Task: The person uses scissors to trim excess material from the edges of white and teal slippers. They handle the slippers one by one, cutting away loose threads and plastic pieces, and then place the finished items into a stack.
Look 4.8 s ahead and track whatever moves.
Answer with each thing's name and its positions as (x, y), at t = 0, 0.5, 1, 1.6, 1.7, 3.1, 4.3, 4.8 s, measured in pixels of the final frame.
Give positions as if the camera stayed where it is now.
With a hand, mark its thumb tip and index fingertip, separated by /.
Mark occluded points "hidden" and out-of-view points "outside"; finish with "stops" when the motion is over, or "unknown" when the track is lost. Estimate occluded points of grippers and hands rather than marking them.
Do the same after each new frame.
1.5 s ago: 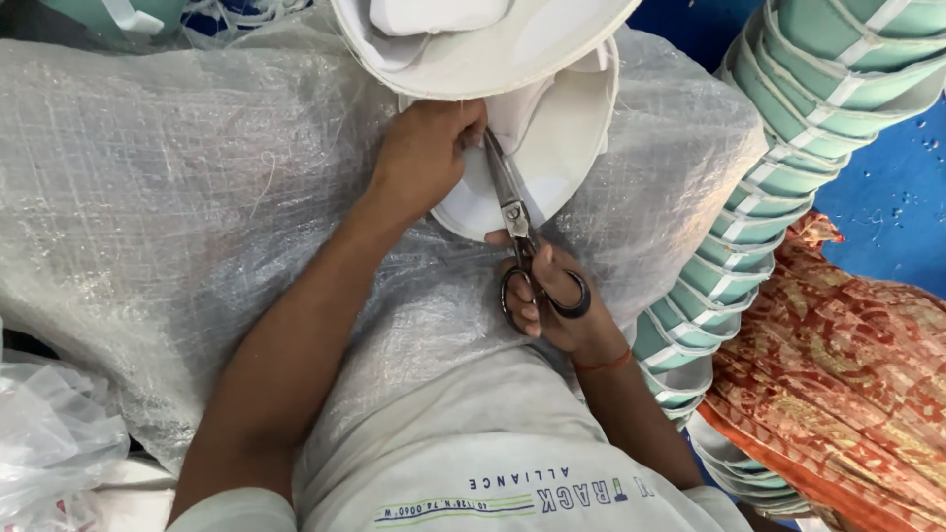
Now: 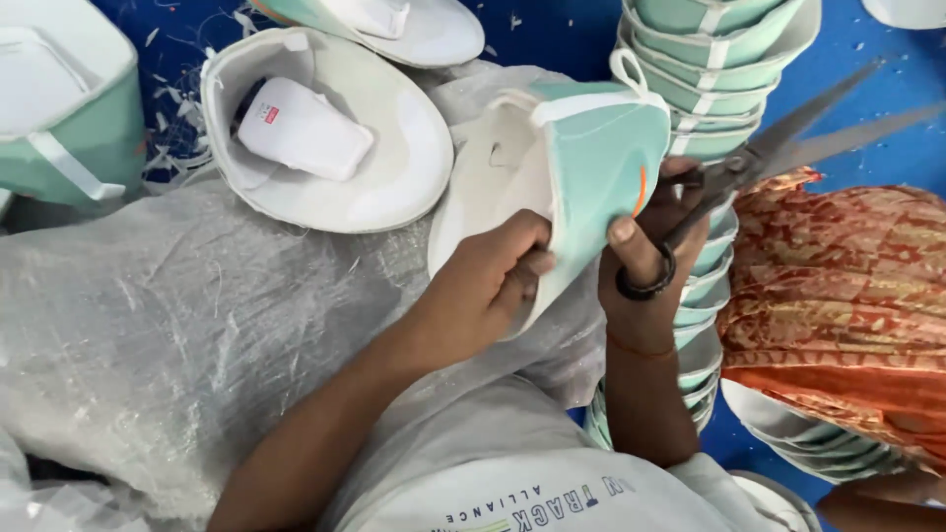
large metal scissors with black handles: (735, 168) (702, 178) (546, 351) (579, 318) (574, 317) (557, 327) (653, 224) (721, 146)
white and teal slipper upper: (554, 192) (529, 197) (513, 173) (513, 144) (510, 144) (534, 181) (499, 199) (510, 205)
left hand: (544, 267)/(540, 258) (457, 264)/(474, 253) (457, 265)/(472, 246) (503, 232)/(488, 176) (533, 251)/(514, 186) (551, 163)/(551, 159) (538, 281)/(543, 271) (293, 152)/(268, 119)
right hand: (623, 228)/(650, 170) (598, 224)/(642, 184) (625, 389)/(524, 379) (602, 369)/(537, 339) (620, 377)/(537, 339) (601, 378)/(526, 352) (546, 274)/(602, 239) (628, 208)/(668, 173)

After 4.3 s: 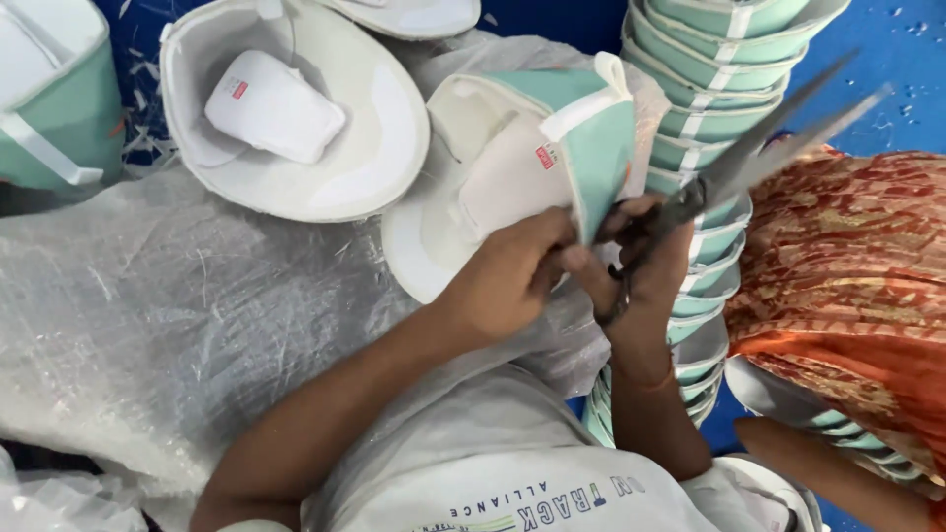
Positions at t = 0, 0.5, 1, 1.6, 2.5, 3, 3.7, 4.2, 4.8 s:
large metal scissors with black handles: (690, 198) (779, 106) (639, 88) (678, 251) (532, 376) (599, 227) (507, 381) (485, 323) (464, 350)
white and teal slipper upper: (517, 170) (529, 177) (428, 325) (190, 373) (150, 410) (306, 401) (108, 435) outside outside
left hand: (558, 261)/(564, 249) (285, 121)/(255, 85) (333, 222)/(386, 71) (157, 184)/(290, 28) (75, 242)/(246, 95) (318, 266)/(336, 113) (317, 227)/(314, 124) (196, 355)/(275, 242) (159, 324)/(309, 237)
right hand: (567, 253)/(631, 214) (662, 180)/(712, 139) (540, 188)/(580, 123) (587, 379)/(568, 278) (547, 420)/(480, 408) (502, 335)/(518, 235) (594, 449)/(481, 427) (537, 387)/(481, 384) (521, 409)/(469, 393)

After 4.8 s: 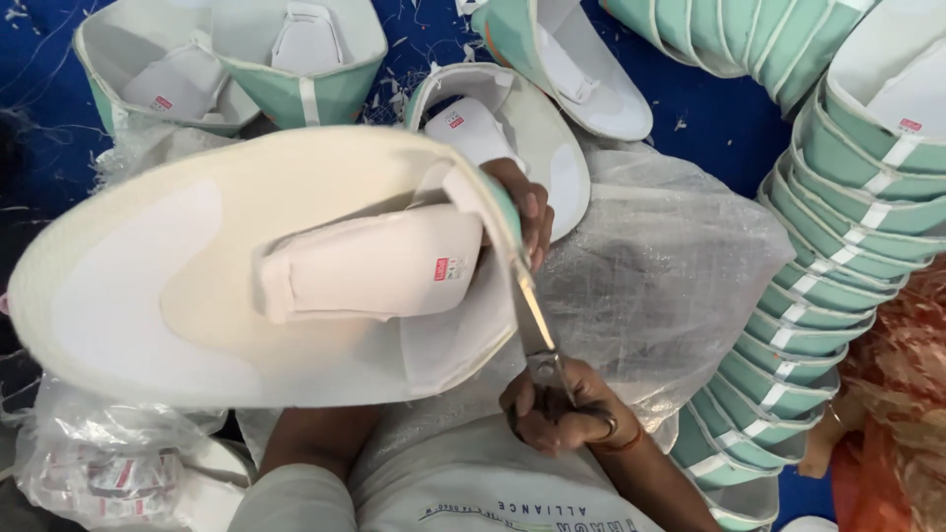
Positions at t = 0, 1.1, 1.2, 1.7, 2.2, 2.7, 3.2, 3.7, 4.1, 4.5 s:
large metal scissors with black handles: (544, 366) (582, 326) (584, 321) (615, 330) (612, 298) (552, 330) (544, 342) (664, 190) (643, 156) (588, 150)
white and teal slipper upper: (281, 269) (296, 261) (309, 234) (360, 185) (315, 209) (313, 247) (285, 233) (512, 132) (631, 118) hidden
left hand: (415, 225)/(524, 213) (449, 211)/(486, 178) (444, 211)/(479, 176) (423, 271)/(435, 246) (401, 289)/(406, 263) (390, 292)/(387, 266) (403, 205)/(389, 181) (433, 196)/(414, 168) (624, 225)/(615, 141) unknown
right hand: (581, 431)/(530, 408) (622, 395)/(555, 374) (612, 395)/(557, 366) (654, 402)/(571, 362) (645, 346)/(578, 316) (628, 379)/(514, 367) (584, 401)/(499, 381) (559, 256)/(600, 180) (615, 174)/(598, 152) (547, 193)/(548, 176)

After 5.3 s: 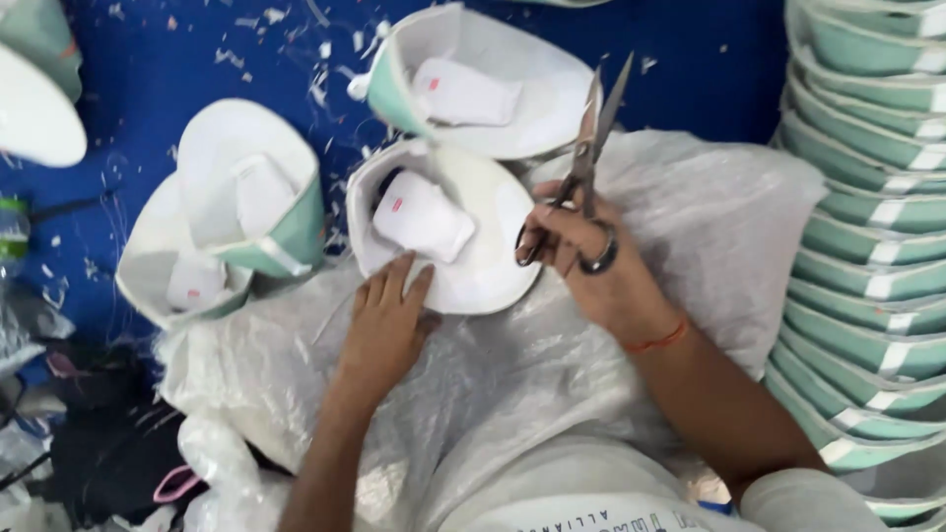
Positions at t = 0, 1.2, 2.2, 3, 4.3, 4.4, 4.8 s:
large metal scissors with black handles: (584, 160) (483, 282) (432, 294) (401, 251) (924, 199) (910, 200) (856, 317)
white and teal slipper upper: (440, 225) (419, 226) (248, 213) (238, 257) (680, 216) (681, 202) (700, 213)
left hand: (431, 326)/(431, 270) (428, 304)/(440, 264) (246, 276)/(252, 252) (262, 322)/(249, 292) (658, 428)/(671, 423) (640, 347)/(645, 318) (664, 246)/(652, 248)
right hand: (549, 211)/(538, 193) (474, 297)/(472, 305) (457, 329)/(429, 320) (396, 293)/(402, 276) (768, 225)/(861, 206) (765, 224)/(856, 204) (799, 348)/(817, 316)

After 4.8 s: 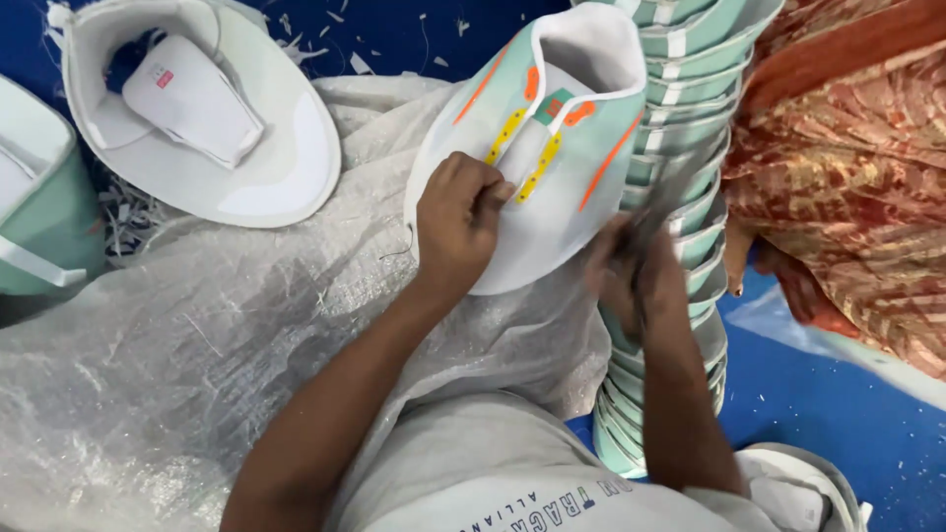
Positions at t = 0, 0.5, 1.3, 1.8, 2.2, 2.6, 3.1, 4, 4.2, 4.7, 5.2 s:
large metal scissors with black handles: (653, 222) (542, 279) (536, 267) (543, 264) (541, 267) (532, 272) (524, 273) (521, 336) (598, 299) (354, 190) (303, 129)
white and teal slipper upper: (532, 148) (523, 142) (531, 141) (522, 141) (522, 141) (522, 141) (519, 152) (498, 142) (313, 176) (266, 314) (182, 284)
left hand: (506, 187)/(496, 191) (473, 169)/(474, 169) (452, 191)/(467, 181) (394, 207)/(378, 170) (327, 178)/(321, 158) (354, 193)/(361, 185) (615, 92)/(632, 83) (458, 173)/(481, 152) (231, 209)/(228, 197) (257, 408)/(238, 409) (78, 508)/(39, 475)
right hand: (622, 255)/(627, 228) (573, 325)/(531, 309) (569, 314)/(522, 305) (557, 309)/(530, 295) (552, 311)/(529, 292) (544, 317)/(522, 300) (539, 323)/(514, 305) (542, 366)/(519, 330) (586, 399)/(530, 356) (315, 310)/(297, 279) (258, 267)/(242, 163)

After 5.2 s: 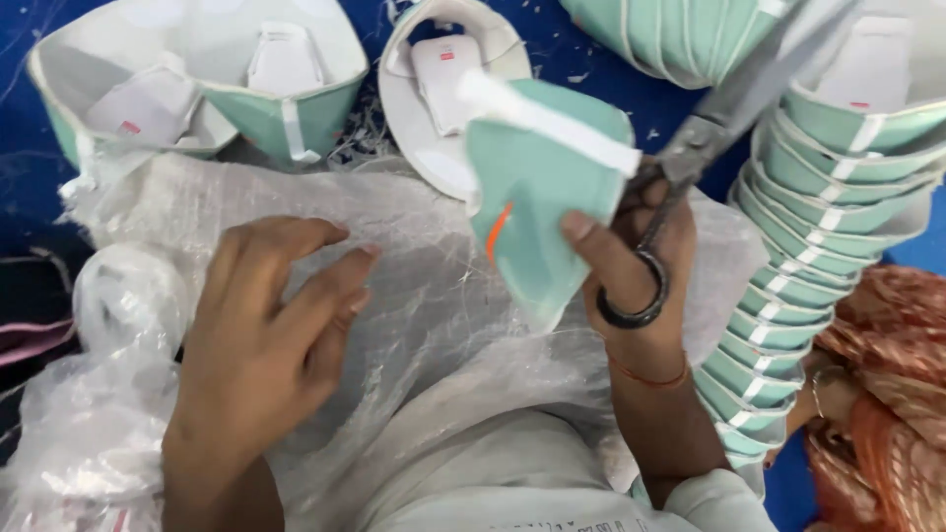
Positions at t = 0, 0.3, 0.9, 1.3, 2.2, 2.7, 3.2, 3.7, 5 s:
large metal scissors with black handles: (690, 151) (507, 155) (731, 267) (560, 301) (519, 309) (528, 313) (574, 290) (542, 319) (593, 229)
white and teal slipper upper: (544, 199) (430, 229) (522, 211) (532, 203) (531, 190) (531, 191) (540, 195) (528, 200) (538, 240)
left hand: (353, 305)/(378, 266) (470, 323)/(484, 273) (521, 272)/(509, 240) (489, 235)/(490, 230) (472, 206)/(466, 218) (468, 204)/(466, 217) (500, 229)/(502, 221) (485, 216)/(477, 227) (505, 264)/(495, 249)
right hand: (595, 214)/(606, 149) (494, 256)/(484, 193) (635, 315)/(686, 249) (539, 352)/(537, 293) (544, 358)/(502, 339) (572, 360)/(503, 345) (547, 343)/(540, 285) (553, 373)/(511, 325) (530, 277)/(555, 247)

